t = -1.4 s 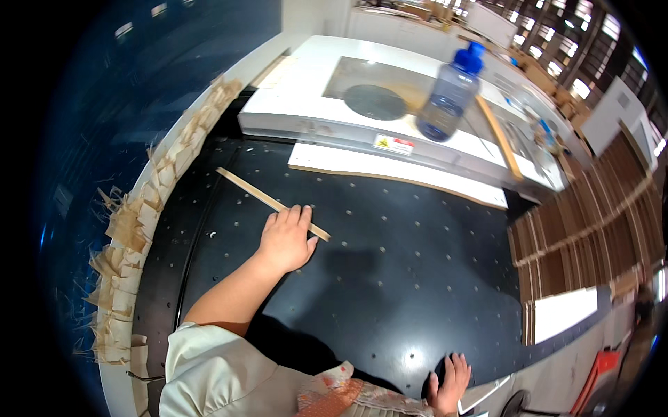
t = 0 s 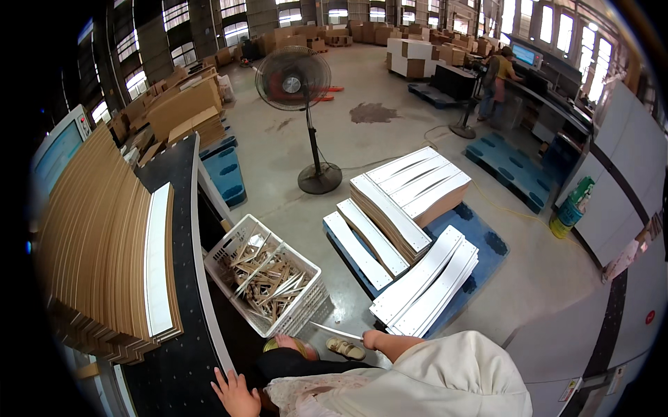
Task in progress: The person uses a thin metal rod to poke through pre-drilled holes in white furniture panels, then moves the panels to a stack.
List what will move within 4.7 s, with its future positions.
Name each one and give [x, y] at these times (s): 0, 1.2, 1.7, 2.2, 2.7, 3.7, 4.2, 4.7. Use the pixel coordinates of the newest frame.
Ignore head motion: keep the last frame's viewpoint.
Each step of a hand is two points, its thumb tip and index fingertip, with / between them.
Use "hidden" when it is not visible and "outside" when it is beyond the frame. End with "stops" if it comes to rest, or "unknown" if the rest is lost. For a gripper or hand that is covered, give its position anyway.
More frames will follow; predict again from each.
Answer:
thin wooden offcut strip: [339, 333] [326, 349] [305, 352] hidden hidden [342, 347] [359, 347] [359, 347]
left hand: [255, 392]/[238, 371] [259, 389]/[246, 377] [259, 389]/[248, 380] [258, 386]/[248, 379] [215, 377]/[194, 366] [228, 372]/[199, 357] [239, 381]/[221, 356] [238, 379]/[222, 356]
right hand: [363, 344]/[365, 343] [329, 350]/[322, 346] [313, 354]/[305, 352] [326, 348]/[319, 345] [323, 360]/[319, 362] [350, 344]/[349, 345] [369, 343]/[369, 339] [370, 340]/[369, 336]

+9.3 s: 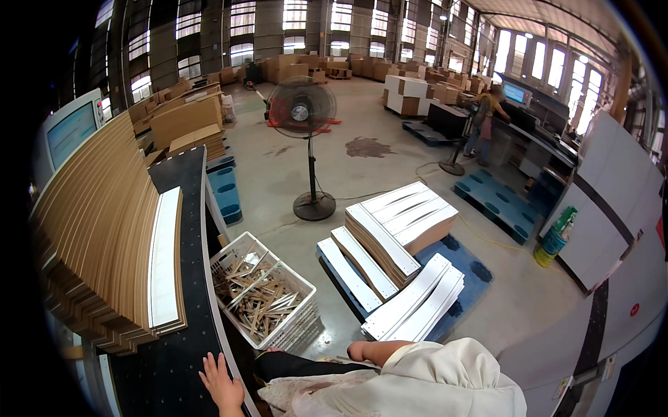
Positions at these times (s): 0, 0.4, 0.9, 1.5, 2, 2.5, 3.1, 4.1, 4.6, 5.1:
thin wooden offcut strip: [345, 360] [345, 358] [259, 356] hidden hidden hidden hidden hidden hidden hidden
left hand: [235, 382]/[220, 358] [232, 385]/[219, 360] [253, 402]/[237, 380] [248, 398]/[235, 380] [250, 399]/[244, 385] [248, 401]/[248, 391] [247, 400]/[246, 390] outside unknown
right hand: [353, 358]/[351, 357] [349, 351]/[350, 351] [264, 358]/[253, 352] [265, 389]/[233, 377] [270, 394]/[232, 377] [264, 385]/[233, 373] [265, 385]/[234, 373] [240, 384]/[229, 379] [235, 411]/[215, 401] [236, 410]/[217, 399]

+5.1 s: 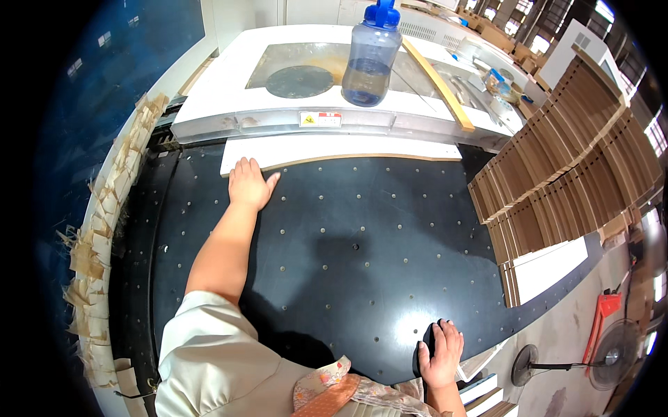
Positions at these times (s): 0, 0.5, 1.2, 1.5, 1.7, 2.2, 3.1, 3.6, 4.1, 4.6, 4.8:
white panel with drilled holes: [339, 148] [361, 194] [401, 251] [390, 318] [397, 327] [387, 337] [382, 332] [359, 336] stops
white grooved panel without holes: [550, 268] [550, 268] [550, 268] [550, 268] [550, 268] [551, 263] [532, 304] [487, 312] [381, 283] [328, 249] [306, 203]
left hand: [277, 175]/[251, 160] [311, 176]/[287, 159] [299, 240]/[276, 206] [272, 325]/[272, 270] [294, 333]/[291, 282] [358, 350]/[354, 310] [403, 346]/[415, 312] [439, 349]/[460, 297] [263, 304]/[294, 252] [312, 275]/[318, 242] [302, 228]/[301, 203]
right hand: [422, 346]/[436, 328] [416, 343]/[431, 325] [426, 348]/[442, 334] [470, 368]/[480, 360] [477, 358]/[486, 351] [505, 290]/[527, 287] [466, 343]/[471, 334] [381, 379]/[372, 355] [427, 372]/[420, 357] [465, 356]/[472, 349] [438, 360]/[448, 350]

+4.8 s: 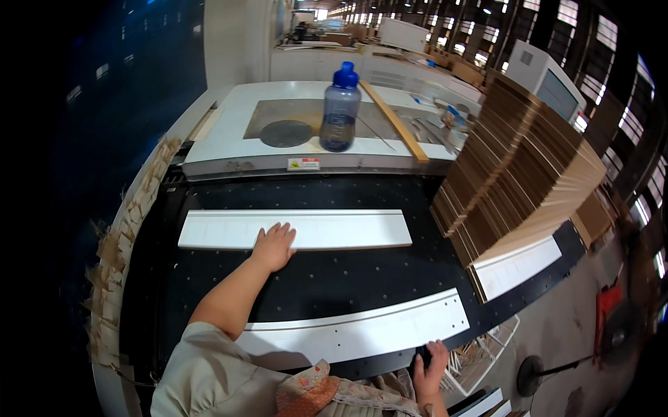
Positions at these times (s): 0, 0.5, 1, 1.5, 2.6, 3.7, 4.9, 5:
white panel with drilled holes: [350, 337] [350, 337] [350, 337] [350, 337] [350, 337] [404, 321] [403, 296] [414, 298]
white grooved panel without holes: [295, 229] [264, 189] [256, 189] [244, 190] hidden [322, 189] hidden hidden
left hand: [293, 252]/[291, 232] [256, 203]/[248, 198] [281, 194]/[265, 199] [260, 190]/[246, 198] unknown
right hand: [422, 358]/[430, 347] [422, 360]/[430, 349] [442, 353]/[457, 341] [458, 339]/[472, 331] [454, 340]/[467, 333] [436, 328]/[451, 321] [396, 365]/[406, 342] [397, 365]/[406, 342]

